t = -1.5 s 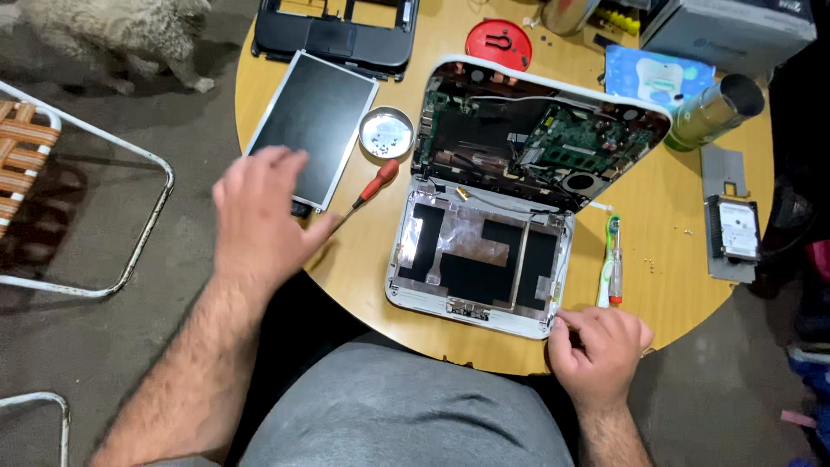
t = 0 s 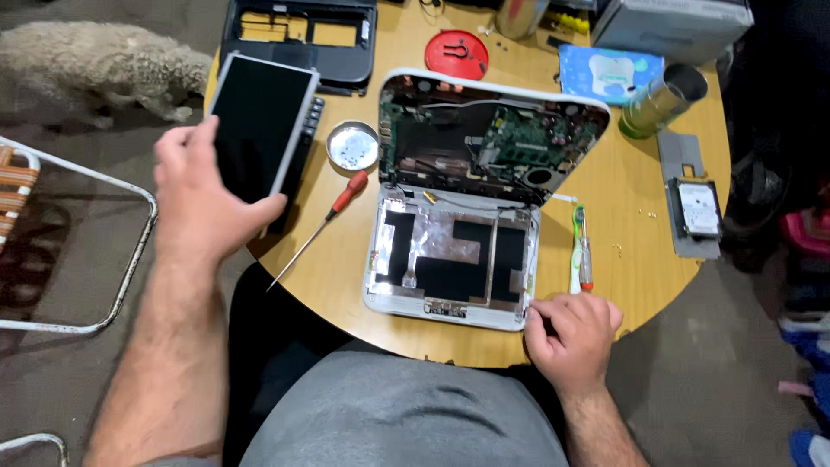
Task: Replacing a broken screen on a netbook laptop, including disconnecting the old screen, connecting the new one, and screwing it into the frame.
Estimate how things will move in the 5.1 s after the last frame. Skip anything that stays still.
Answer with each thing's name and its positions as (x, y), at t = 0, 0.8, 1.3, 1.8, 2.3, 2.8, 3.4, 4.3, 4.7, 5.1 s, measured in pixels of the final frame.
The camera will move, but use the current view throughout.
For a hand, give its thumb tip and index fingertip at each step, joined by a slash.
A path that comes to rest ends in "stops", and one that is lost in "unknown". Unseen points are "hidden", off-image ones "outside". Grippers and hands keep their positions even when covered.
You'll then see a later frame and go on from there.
netbook LCD screen panel: (259, 132) (457, 299) (433, 291) (428, 268) (479, 300) (409, 305) (297, 248) (400, 206) (450, 193) (474, 182)
display cable with gold connector: (469, 209) (469, 209) (469, 209) (469, 209) (469, 209) (469, 209) (447, 204) (483, 237) (509, 243) (505, 244)
left hand: (277, 198)/(210, 121) (395, 359)/(435, 286) (372, 366)/(403, 279) (314, 333)/(409, 260) (338, 249)/(473, 283) (294, 333)/(347, 319) (200, 299)/(246, 261) (344, 279)/(347, 238) (395, 249)/(400, 214) (416, 230)/(428, 196)
right hand: (537, 308)/(531, 315) (539, 314)/(540, 309) (544, 312)/(539, 315) (554, 325)/(564, 293) (564, 331)/(559, 311) (506, 323)/(497, 296) (440, 222)/(442, 190) (482, 234)/(492, 218) (514, 240)/(520, 235) (509, 250)/(523, 250)

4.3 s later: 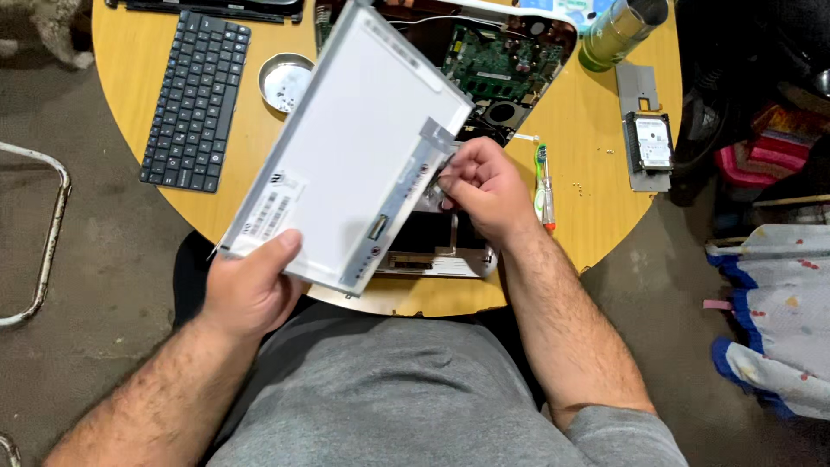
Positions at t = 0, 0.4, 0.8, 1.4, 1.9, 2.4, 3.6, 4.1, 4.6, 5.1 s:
netbook LCD screen panel: (350, 153) (404, 135) (430, 121) (427, 138) (388, 180) (390, 192) (371, 203) stops
display cable with gold connector: (444, 185) (472, 189) (469, 191) (460, 211) (449, 224) (451, 220) (443, 180) (444, 181) (446, 183) (458, 182)
left hand: (294, 240)/(292, 194) (348, 202)/(350, 162) (370, 179)/(381, 140) (367, 199)/(366, 167) (354, 264)/(354, 240) (380, 288)/(370, 238) (382, 260)/(390, 229) (383, 255)/(396, 248) (384, 252)/(400, 254) (389, 257)/(404, 254)
right hand: (443, 182)/(453, 164) (477, 186)/(482, 180) (471, 197)/(486, 196) (463, 218)/(462, 205) (449, 215)/(447, 217) (448, 216)/(447, 208) (439, 202)/(439, 182) (440, 210)/(437, 204) (444, 214)/(443, 202) (451, 210)/(462, 211)

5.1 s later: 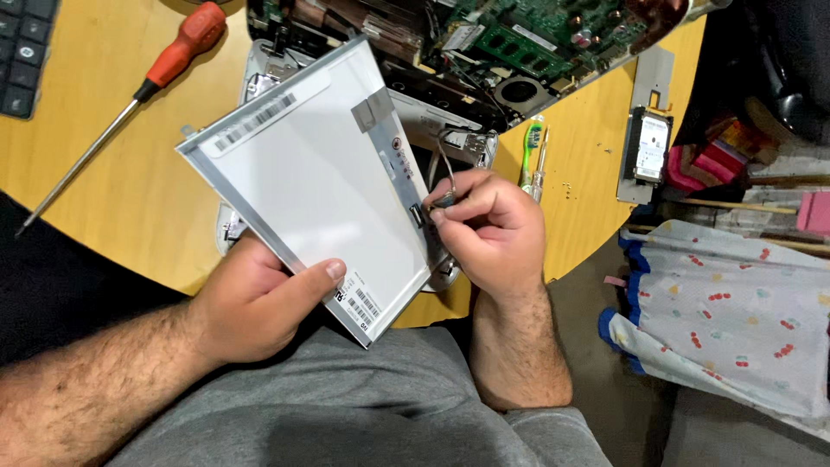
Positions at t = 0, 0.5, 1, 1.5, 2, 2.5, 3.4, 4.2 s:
netbook LCD screen panel: (320, 185) (312, 183) (316, 185) (312, 184) (310, 184) (304, 181) (300, 181) (297, 171)
display cable with gold connector: (449, 173) (451, 190) (450, 165) (443, 169) (440, 171) (437, 171) stops
left hand: (340, 272)/(361, 269) (331, 265)/(356, 256) (333, 265)/(356, 255) (349, 289)/(366, 263) (353, 290)/(370, 260) (348, 282)/(367, 254) (350, 292)/(361, 264) (342, 280)/(356, 254)
right hand: (432, 210)/(448, 217) (439, 202)/(440, 164) (437, 208)/(438, 197) (433, 214)/(435, 206) (433, 218)/(436, 209) (427, 215)/(432, 198) (429, 216)/(431, 205) (439, 204)/(441, 189)

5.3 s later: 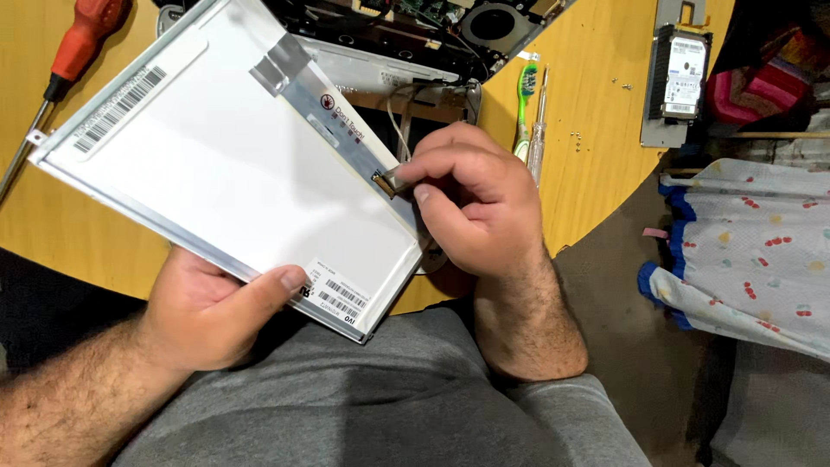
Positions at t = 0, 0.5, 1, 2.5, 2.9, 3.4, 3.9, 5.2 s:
netbook LCD screen panel: (233, 162) (237, 163) (244, 165) (261, 167) (260, 168) (253, 167) (249, 167) (346, 222)
display cable with gold connector: (398, 136) (400, 136) (399, 137) (412, 135) (410, 137) (404, 131) (405, 134) (419, 90)
left hand: (293, 274)/(301, 241) (289, 270)/(293, 245) (294, 270)/(301, 239) (282, 255)/(291, 217) (282, 258)/(289, 214) (277, 257)/(280, 209) (284, 264)/(297, 237) (327, 299)/(377, 276)
right hand: (424, 184)/(402, 174) (415, 197)/(410, 163) (390, 191)/(401, 169) (388, 246)/(410, 183) (411, 193)/(412, 187) (420, 180)/(422, 180) (395, 198)/(396, 192) (467, 247)/(460, 198)

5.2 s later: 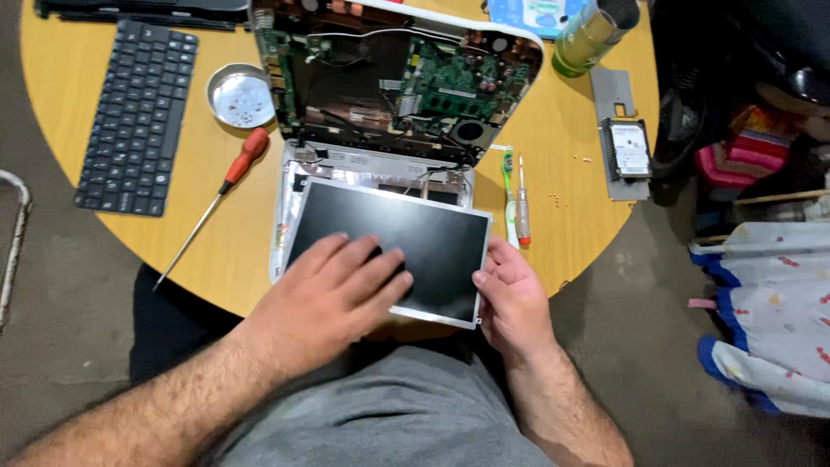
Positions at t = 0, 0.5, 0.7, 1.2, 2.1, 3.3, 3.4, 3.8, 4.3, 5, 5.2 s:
netbook LCD screen panel: (386, 253) (380, 234) (380, 233) (372, 228) (362, 222) (374, 226) stops
left hand: (375, 299)/(407, 280) (319, 289)/(298, 220) (314, 286)/(302, 220) (316, 282)/(308, 237) (306, 280)/(298, 228) (303, 276)/(296, 239) (305, 275)/(297, 242) (294, 273)/(295, 241) (280, 264)/(295, 238) (274, 279)/(286, 213) (277, 279)/(293, 230)
right hand: (472, 271)/(464, 240) (465, 252)/(463, 207) (466, 252)/(465, 204) (464, 245)/(474, 201) (434, 258)/(452, 203) (443, 281)/(450, 236) (443, 280)/(449, 237) (462, 280)/(455, 241) (454, 279)/(452, 242) (453, 292)/(450, 251) (452, 290)/(453, 250)

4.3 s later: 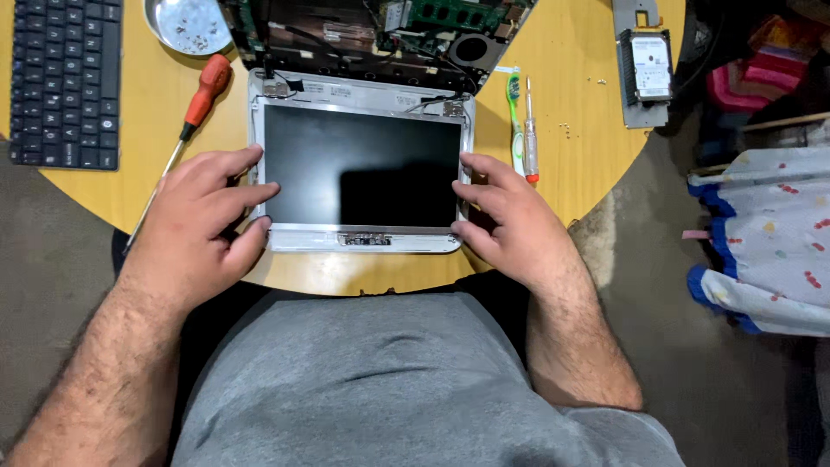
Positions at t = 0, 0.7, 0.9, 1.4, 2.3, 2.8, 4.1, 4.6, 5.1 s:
left hand: (262, 218)/(275, 188) (256, 235)/(260, 159) (260, 234)/(271, 179) (271, 211)/(275, 177) (324, 224)/(291, 129) (322, 227)/(297, 129) (308, 198)/(285, 136) (291, 201)/(273, 155) (286, 198)/(269, 152)
right hand: (456, 225)/(452, 184) (454, 238)/(450, 194) (454, 236)/(454, 193) (454, 231)/(454, 190) (448, 227)/(452, 180) (440, 227)/(452, 151) outside outside outside

